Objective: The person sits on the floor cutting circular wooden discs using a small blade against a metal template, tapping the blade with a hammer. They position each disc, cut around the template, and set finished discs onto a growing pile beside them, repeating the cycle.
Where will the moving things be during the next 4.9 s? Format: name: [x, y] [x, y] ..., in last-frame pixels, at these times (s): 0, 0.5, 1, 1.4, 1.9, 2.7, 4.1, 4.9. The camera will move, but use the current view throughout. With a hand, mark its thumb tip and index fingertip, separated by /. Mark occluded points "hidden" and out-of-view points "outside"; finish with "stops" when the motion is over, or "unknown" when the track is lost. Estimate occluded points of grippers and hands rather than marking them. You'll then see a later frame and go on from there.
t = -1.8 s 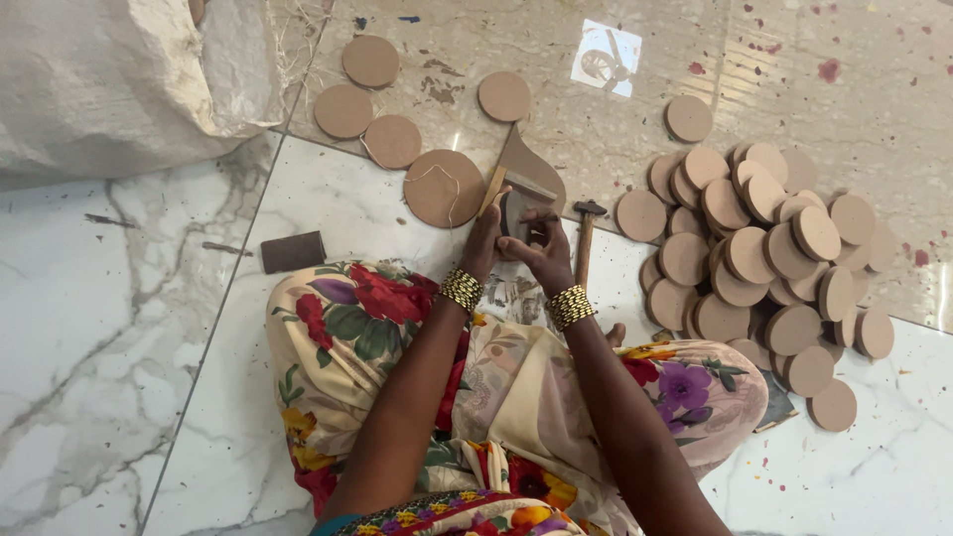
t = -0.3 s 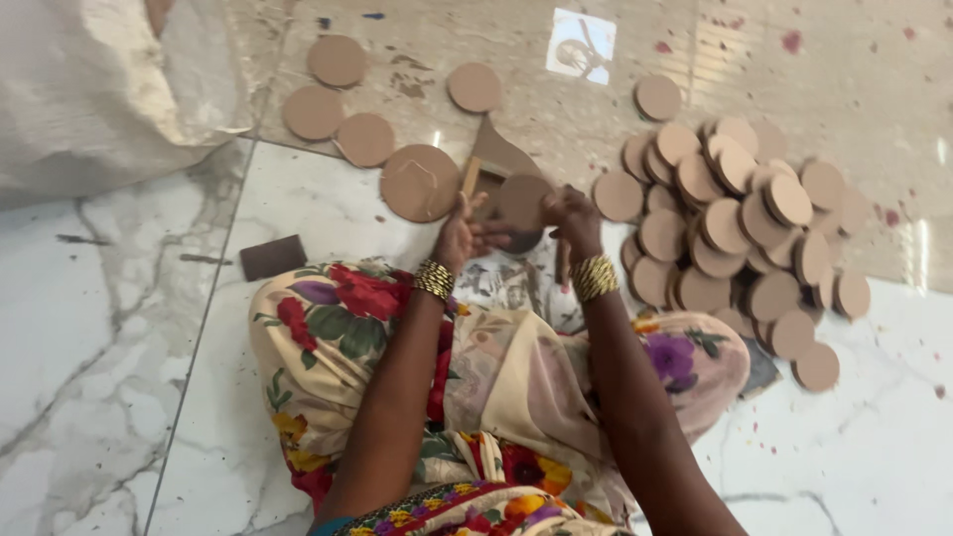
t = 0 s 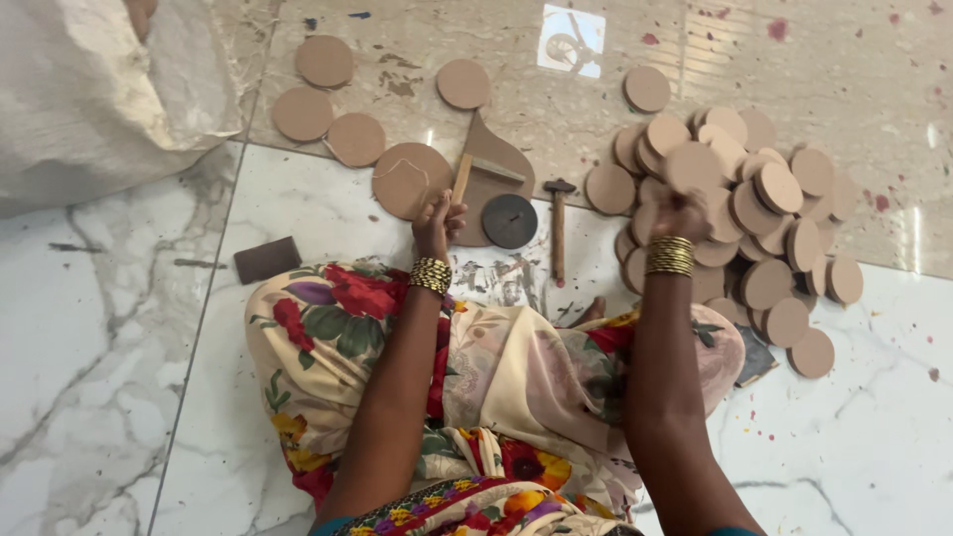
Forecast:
round tan wooden disc: [692, 170] [736, 199] stops
round tan wooden disc: [463, 83] [463, 83] [459, 85] [474, 95] [515, 216] [492, 201] [487, 211] hidden
dark round metal template: [509, 220] [509, 220] [509, 220] [509, 220] [509, 220] [523, 251] [498, 190] [489, 202]
left hand: [444, 187]/[452, 188] [411, 189]/[412, 187] [446, 199]/[441, 195] [470, 221]/[454, 197] [462, 212]/[452, 189] [504, 227]/[463, 173] [461, 213]/[455, 203] [476, 210]/[462, 194]
right hand: [695, 184]/[695, 179] [528, 153]/[527, 146] [437, 116]/[471, 50] [464, 109]/[494, 77] [502, 242]/[518, 191] [520, 285]/[548, 222] [491, 220]/[509, 183] [499, 227]/[501, 185]

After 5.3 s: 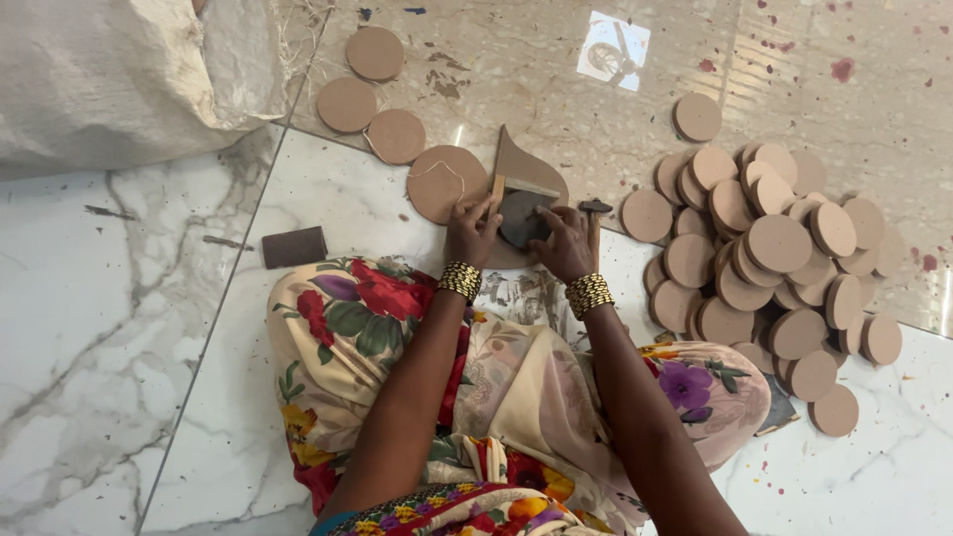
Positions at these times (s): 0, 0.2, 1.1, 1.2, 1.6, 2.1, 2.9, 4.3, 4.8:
small wooden-handled hammer: [594, 235] [594, 235] [594, 235] [594, 235] [594, 235] [594, 235] [594, 235] [593, 240] [586, 215]
left hand: [500, 215]/[494, 196] [505, 221]/[494, 199] [518, 213]/[526, 193] [520, 218]/[532, 201] [514, 222]/[532, 206] [532, 224]/[531, 205] [489, 213]/[491, 195] [532, 216]/[527, 209] [535, 216]/[531, 209]
right hand: [531, 246]/[538, 206] [514, 253]/[539, 199] [515, 255]/[533, 193] [526, 251]/[551, 184] [532, 251]/[549, 197] [550, 218]/[557, 193] [532, 253]/[529, 211] [578, 251]/[602, 242] [579, 242]/[595, 213]

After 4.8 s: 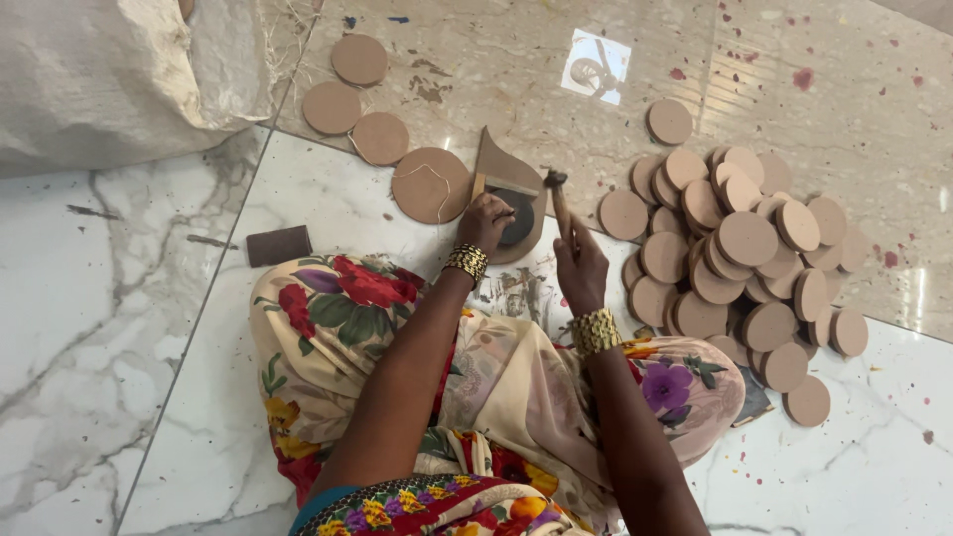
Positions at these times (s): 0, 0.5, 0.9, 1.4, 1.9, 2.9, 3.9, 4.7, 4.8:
round tan wooden disc: hidden hidden hidden hidden hidden hidden [498, 202] [478, 209] [478, 210]
dark round metal template: [511, 219] [509, 218] [510, 219] [508, 219] [509, 218] [511, 217] [510, 201] [529, 206] [532, 202]
small wooden-handled hammer: [563, 210] [540, 232] [541, 222] [537, 228] [536, 228] [571, 230] [557, 232] stops
left hand: [517, 216]/[512, 209] [517, 215]/[512, 208] [517, 215]/[512, 209] [518, 214]/[512, 209] [519, 215]/[511, 209] [521, 215]/[514, 208] [488, 201]/[484, 185] [462, 199]/[486, 188] [447, 192]/[487, 190]
right hand: [559, 240]/[574, 212] [543, 255]/[553, 225] [545, 251]/[555, 221] [541, 253]/[547, 221] [539, 251]/[546, 218] [570, 241]/[580, 221] [509, 225]/[528, 195] [527, 223]/[530, 209] [533, 221]/[542, 208]

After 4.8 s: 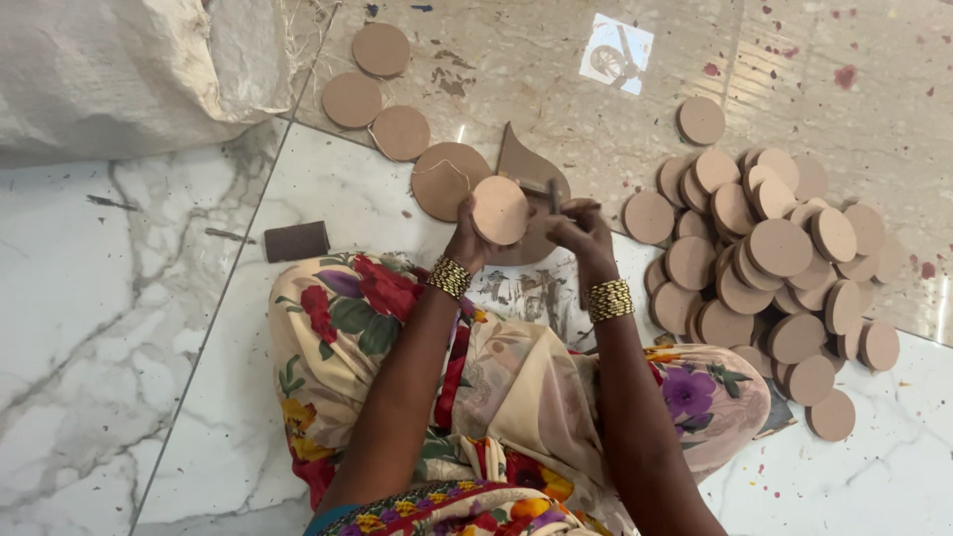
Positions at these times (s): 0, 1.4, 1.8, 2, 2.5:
round tan wooden disc: [499, 210] [768, 226] [745, 214] stops
dark round metal template: [555, 203] [548, 243] stops
left hand: [467, 189]/[508, 187] [482, 190]/[491, 196] [419, 172]/[404, 159] [399, 153]/[384, 138] [375, 155]/[365, 144]
right hand: [555, 223]/[564, 209] [728, 228]/[716, 217] [493, 145]/[488, 138] [451, 130]/[448, 126] [406, 117]/[427, 99]

